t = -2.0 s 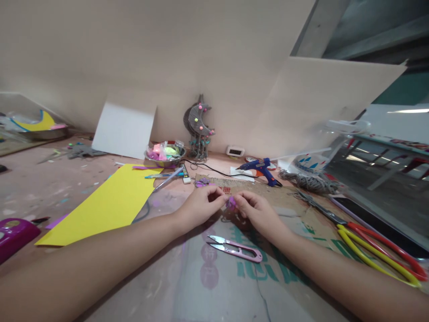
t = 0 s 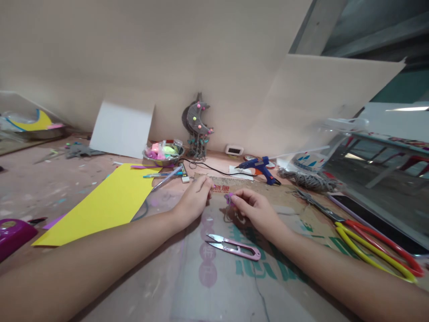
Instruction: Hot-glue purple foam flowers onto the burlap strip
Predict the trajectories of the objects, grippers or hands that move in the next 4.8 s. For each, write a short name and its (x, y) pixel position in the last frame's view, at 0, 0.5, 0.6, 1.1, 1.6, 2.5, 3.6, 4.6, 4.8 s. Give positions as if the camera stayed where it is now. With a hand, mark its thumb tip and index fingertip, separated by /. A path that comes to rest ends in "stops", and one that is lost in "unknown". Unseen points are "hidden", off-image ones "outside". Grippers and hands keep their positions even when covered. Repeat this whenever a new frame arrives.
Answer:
blue hot glue gun: (256, 164) (256, 164) (256, 164) (256, 164) (256, 164) (256, 164) (256, 164) (275, 176) (276, 195)
gray yarn strand: (285, 214) (286, 214) (286, 214) (286, 214) (286, 214) (286, 214) (272, 213) (245, 208) (244, 209)
left hand: (211, 180)/(211, 191) (223, 188)/(225, 195) (227, 194)/(226, 202) (229, 199)/(227, 202) (228, 196)/(224, 199) (227, 197)/(228, 198) (224, 194)/(224, 198) stops
right hand: (231, 196)/(231, 202) (232, 196)/(231, 201) (232, 195)/(231, 202) (232, 195)/(231, 202) (236, 191)/(236, 199) (234, 192)/(235, 199) (272, 174)/(273, 170) (264, 182)/(261, 188) (261, 201)/(258, 202)

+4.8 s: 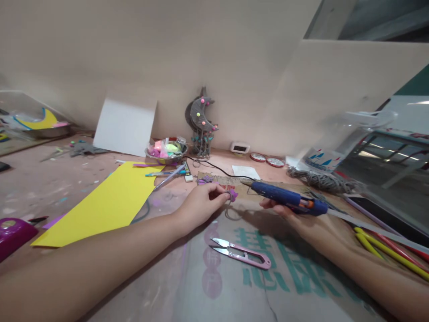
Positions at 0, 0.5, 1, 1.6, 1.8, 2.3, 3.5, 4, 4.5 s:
blue hot glue gun: (290, 199) (278, 205) stops
right hand: (271, 204)/(267, 205) (266, 210)/(270, 212) (261, 212)/(264, 213) (262, 211)/(266, 213) (262, 212)/(265, 214) (261, 211)/(266, 214) (263, 209)/(265, 211) (263, 209)/(262, 208) (262, 210)/(261, 210)

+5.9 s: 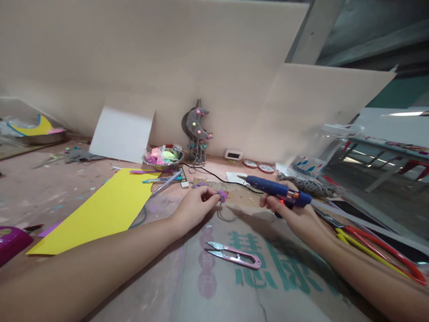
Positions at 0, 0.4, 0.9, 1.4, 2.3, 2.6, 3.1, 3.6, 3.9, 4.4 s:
blue hot glue gun: (278, 191) (261, 163) (255, 170) stops
purple foam flower: (223, 195) (224, 196) (225, 197) (223, 191) (229, 203) (227, 200) stops
gray yarn strand: (251, 213) (268, 219) (269, 220) (288, 219) (284, 219) stops
left hand: (219, 195)/(219, 202) (221, 197)/(219, 203) (221, 197)/(220, 203) (219, 192)/(219, 196) (225, 203)/(225, 209) (225, 200)/(222, 206) (227, 205)/(229, 199) (230, 206)/(230, 202) (230, 206)/(229, 204) (230, 207)/(233, 203)
right hand: (269, 197)/(265, 201) (258, 168)/(260, 173) (263, 174)/(270, 178) (225, 202)/(220, 193) (232, 196)/(230, 197) (232, 195)/(227, 195) (231, 196)/(228, 199) (230, 199)/(226, 197) stops

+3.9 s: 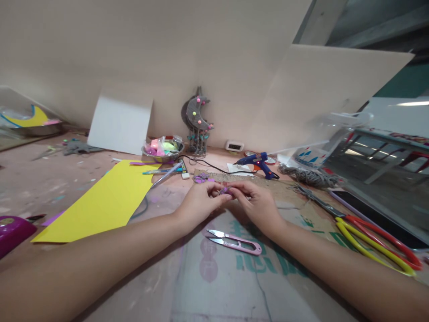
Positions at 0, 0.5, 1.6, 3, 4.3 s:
left hand: (232, 196)/(230, 194) (231, 197)/(234, 193) (229, 196)/(235, 195) (225, 190)/(230, 192) (228, 194)/(229, 193)

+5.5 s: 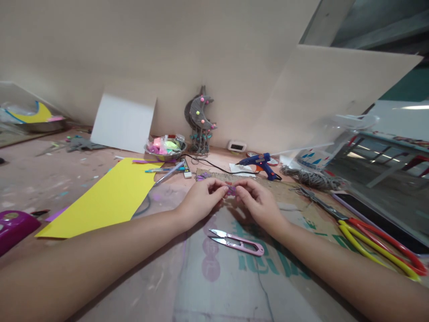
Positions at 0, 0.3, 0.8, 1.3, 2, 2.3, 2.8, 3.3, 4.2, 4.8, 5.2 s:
left hand: (230, 188)/(229, 192) (228, 186)/(231, 187) (228, 186)/(228, 193) (215, 174)/(221, 184) (226, 186)/(226, 190) (227, 186)/(227, 191) (223, 179)/(228, 184) (229, 188)/(228, 189) (226, 186)/(230, 188) (221, 179)/(222, 184) (227, 185)/(228, 187)
right hand: (237, 188)/(232, 189) (234, 190)/(233, 194) (232, 194)/(231, 200) (234, 191)/(234, 195) (241, 182)/(239, 195) (234, 188)/(231, 191) (233, 190)/(233, 197) (233, 190)/(233, 197) (233, 191)/(231, 196) stops

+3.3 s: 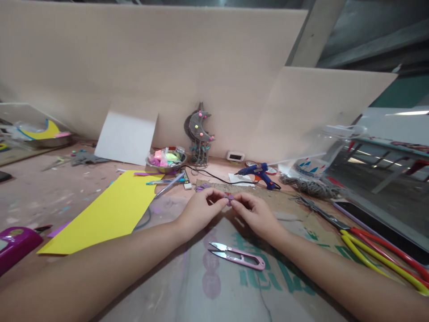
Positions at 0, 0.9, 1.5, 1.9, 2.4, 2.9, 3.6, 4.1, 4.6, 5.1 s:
gray yarn strand: (286, 220) (285, 220) (286, 220) (286, 220) (286, 220) (286, 220) (286, 220) (287, 220) (276, 216) (273, 213)
purple foam flower: hidden hidden hidden (201, 187) (214, 193) (215, 198) (216, 195) (204, 187) stops
left hand: (228, 200)/(226, 200) (224, 197)/(229, 199) (219, 191)/(221, 196) (225, 196)/(226, 198) (208, 186)/(209, 198) (218, 194)/(218, 192) (216, 188)/(220, 192) (225, 198)/(226, 204) (226, 201)/(225, 207) (226, 201)/(224, 208)
right hand: (232, 201)/(232, 208) (232, 202)/(230, 207) (232, 201)/(232, 206) (234, 199)/(232, 204) (234, 200)/(234, 205) (234, 200)/(233, 205) (233, 201)/(232, 206) (238, 196)/(234, 195) (265, 178)/(275, 182) (253, 178)/(256, 178)

